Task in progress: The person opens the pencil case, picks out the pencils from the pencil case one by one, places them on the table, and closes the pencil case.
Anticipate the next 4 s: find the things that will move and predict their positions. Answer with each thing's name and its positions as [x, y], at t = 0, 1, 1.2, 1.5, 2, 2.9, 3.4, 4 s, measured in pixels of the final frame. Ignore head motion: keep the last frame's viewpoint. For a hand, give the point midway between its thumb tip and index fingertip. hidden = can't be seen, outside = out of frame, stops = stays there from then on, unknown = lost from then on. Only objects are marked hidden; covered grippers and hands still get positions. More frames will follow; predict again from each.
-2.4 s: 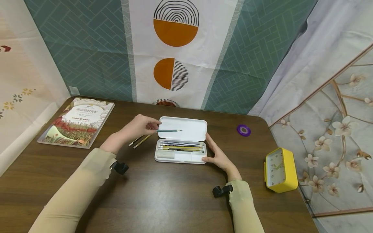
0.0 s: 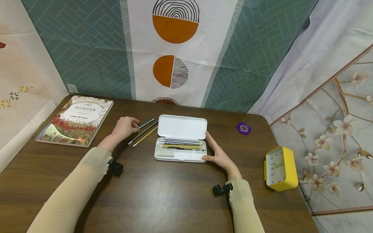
left hand: [137, 126] [148, 119] [157, 123] [169, 131] [177, 140] [177, 144] stops

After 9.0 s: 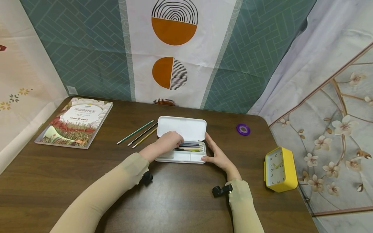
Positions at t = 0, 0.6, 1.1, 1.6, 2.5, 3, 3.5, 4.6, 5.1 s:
dark gray pencil: [181, 145] [181, 145] [180, 142] [176, 127] [137, 119] [133, 125] [133, 128] stops
left hand: [179, 144] [178, 144] [180, 140] [170, 125] [132, 117] [129, 123] [129, 126] [139, 118] [164, 125]

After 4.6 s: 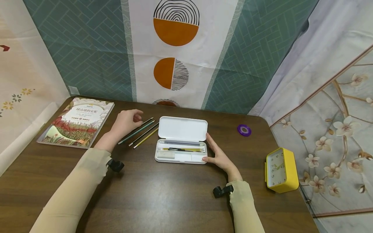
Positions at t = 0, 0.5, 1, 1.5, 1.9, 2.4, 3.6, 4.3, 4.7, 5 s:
left hand: [140, 118] [165, 125] [179, 135] [186, 143] [187, 146] [187, 146] [187, 146] [186, 146] [186, 145] [187, 143]

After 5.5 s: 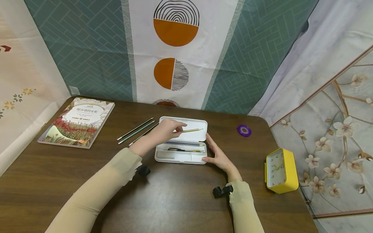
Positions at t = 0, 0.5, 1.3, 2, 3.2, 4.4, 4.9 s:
yellow pencil: [181, 131] [151, 116] [132, 121] [131, 127] stops
left hand: [181, 129] [151, 113] [132, 116] [131, 121] [134, 116] [178, 134] [182, 141]

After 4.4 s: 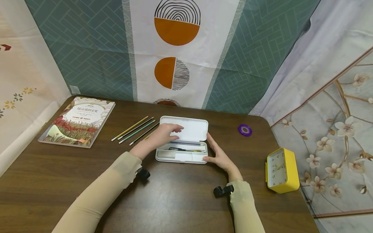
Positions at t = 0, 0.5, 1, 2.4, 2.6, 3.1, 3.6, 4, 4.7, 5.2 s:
left hand: [179, 133] [182, 140] [185, 144] [186, 144] [186, 144] [187, 143] [187, 144] [186, 145] [186, 144] [187, 137]

